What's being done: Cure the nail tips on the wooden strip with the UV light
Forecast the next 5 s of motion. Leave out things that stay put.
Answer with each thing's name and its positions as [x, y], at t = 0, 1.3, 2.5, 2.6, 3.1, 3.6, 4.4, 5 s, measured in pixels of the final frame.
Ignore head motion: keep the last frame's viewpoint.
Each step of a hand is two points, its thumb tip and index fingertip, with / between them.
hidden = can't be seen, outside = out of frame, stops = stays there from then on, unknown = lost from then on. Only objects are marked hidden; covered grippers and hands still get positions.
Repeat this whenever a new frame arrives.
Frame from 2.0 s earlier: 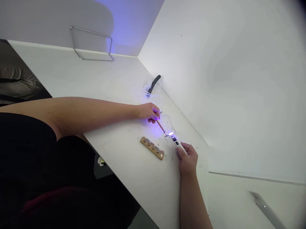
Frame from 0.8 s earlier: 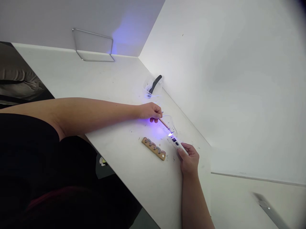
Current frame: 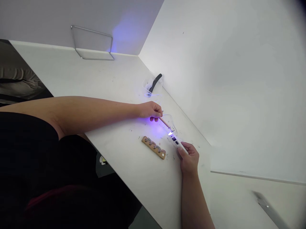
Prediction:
nail tip on small metal stand: [171, 129] [170, 129] [171, 129] [171, 129] [170, 132] [173, 129] [174, 126] [173, 123]
right hand: [179, 147]/[182, 143] [180, 147]/[182, 143] [180, 147]/[182, 143] [180, 147]/[182, 143] [180, 147]/[182, 143] [177, 143]/[180, 141] [173, 129]/[180, 124] [172, 123]/[176, 121]

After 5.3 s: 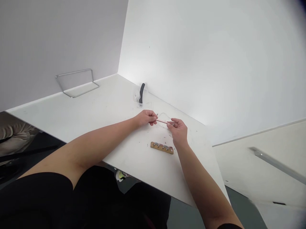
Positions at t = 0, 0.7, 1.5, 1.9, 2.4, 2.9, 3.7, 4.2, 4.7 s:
nail tip on small metal stand: [169, 123] [171, 122] [179, 150] [176, 149] [173, 149] [171, 148] [170, 146] [172, 147] [173, 148]
right hand: [169, 123]/[171, 119] [171, 122]/[173, 117] [181, 151]/[181, 139] [176, 151]/[174, 139] [174, 150]/[169, 139] [174, 150]/[168, 141] [175, 150]/[171, 147] [175, 150]/[174, 147] [175, 151]/[174, 150]

